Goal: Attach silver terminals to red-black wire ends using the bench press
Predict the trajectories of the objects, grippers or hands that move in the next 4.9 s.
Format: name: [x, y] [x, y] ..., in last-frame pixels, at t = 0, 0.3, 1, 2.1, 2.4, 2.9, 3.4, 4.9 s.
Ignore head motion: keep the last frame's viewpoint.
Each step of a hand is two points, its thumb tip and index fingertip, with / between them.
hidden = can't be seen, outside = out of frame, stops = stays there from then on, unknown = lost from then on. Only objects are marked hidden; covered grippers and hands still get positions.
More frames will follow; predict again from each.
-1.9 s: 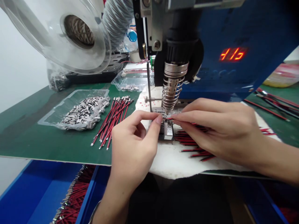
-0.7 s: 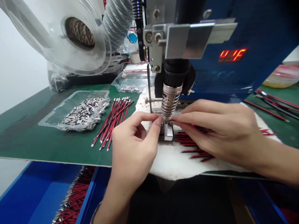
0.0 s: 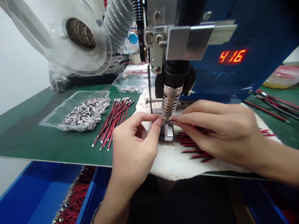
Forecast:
left hand: [161, 121]/[162, 124] [161, 121]/[161, 125] [160, 120]/[159, 123] [160, 121]/[159, 125] [161, 122]/[161, 125] [161, 121]/[159, 126] [166, 120]/[159, 136] [164, 120]/[154, 129]

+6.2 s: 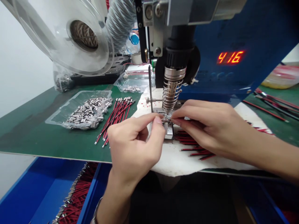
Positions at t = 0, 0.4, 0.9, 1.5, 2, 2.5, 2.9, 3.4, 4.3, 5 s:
left hand: [156, 119]/[162, 123] [151, 128]/[161, 119] [154, 129]/[164, 120] [156, 130]/[165, 120] [154, 128]/[163, 122] [151, 128]/[157, 128] [152, 127]/[141, 141] stops

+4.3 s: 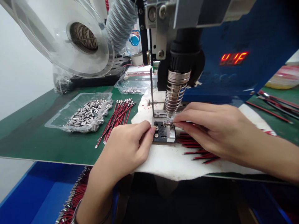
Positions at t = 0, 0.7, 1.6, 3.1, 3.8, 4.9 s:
red-black wire with silver terminal: [174, 123] [173, 123] [173, 122] [173, 123] [173, 123] [178, 130]
right hand: [180, 123]/[176, 128] [180, 123]/[177, 128] [180, 123]/[176, 129] [181, 123]/[176, 129] [181, 123]/[177, 128] [187, 127]/[179, 131]

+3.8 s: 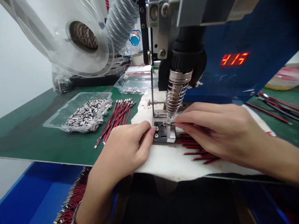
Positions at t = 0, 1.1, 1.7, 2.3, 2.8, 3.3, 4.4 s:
red-black wire with silver terminal: [174, 123] [179, 131] [189, 131] [185, 126] [185, 128] [185, 128] [179, 132]
right hand: [182, 124]/[177, 129] [187, 128]/[180, 132] [183, 128]/[180, 131] [186, 126]/[179, 126] [189, 122]/[184, 128] [191, 122]/[183, 129] [191, 130]/[182, 131]

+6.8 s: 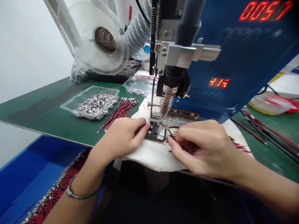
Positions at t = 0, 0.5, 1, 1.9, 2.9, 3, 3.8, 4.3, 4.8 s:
red-black wire with silver terminal: [174, 138] [170, 138] [173, 152] [167, 162] [165, 163] [165, 163] [168, 163] stops
right hand: [173, 137]/[188, 153] [169, 141]/[180, 152] [164, 138]/[171, 152] [158, 147]/[169, 163] [159, 147]/[167, 163] [159, 147]/[168, 163] [160, 144]/[169, 163] [158, 147]/[171, 163] [158, 148]/[171, 163]

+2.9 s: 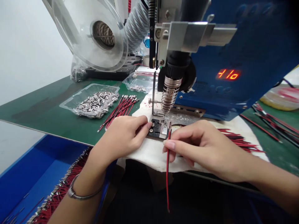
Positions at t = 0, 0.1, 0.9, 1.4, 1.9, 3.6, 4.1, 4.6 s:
red-black wire with silver terminal: [167, 165] [167, 164] [171, 164] [171, 166] [170, 166] [166, 161] [115, 126] [109, 100]
left hand: [149, 125]/[140, 134] [149, 125]/[141, 134] [149, 125]/[140, 135] [149, 125]/[140, 135] [149, 125]/[139, 134] [160, 187]/[165, 185] [113, 150]/[107, 171] [105, 113]/[93, 125]
right hand: [161, 147]/[169, 164] [160, 148]/[170, 164] [162, 144]/[172, 164] [160, 147]/[174, 164] [160, 149]/[174, 165] [162, 155]/[172, 172] [160, 165]/[169, 178] [163, 159]/[169, 170]

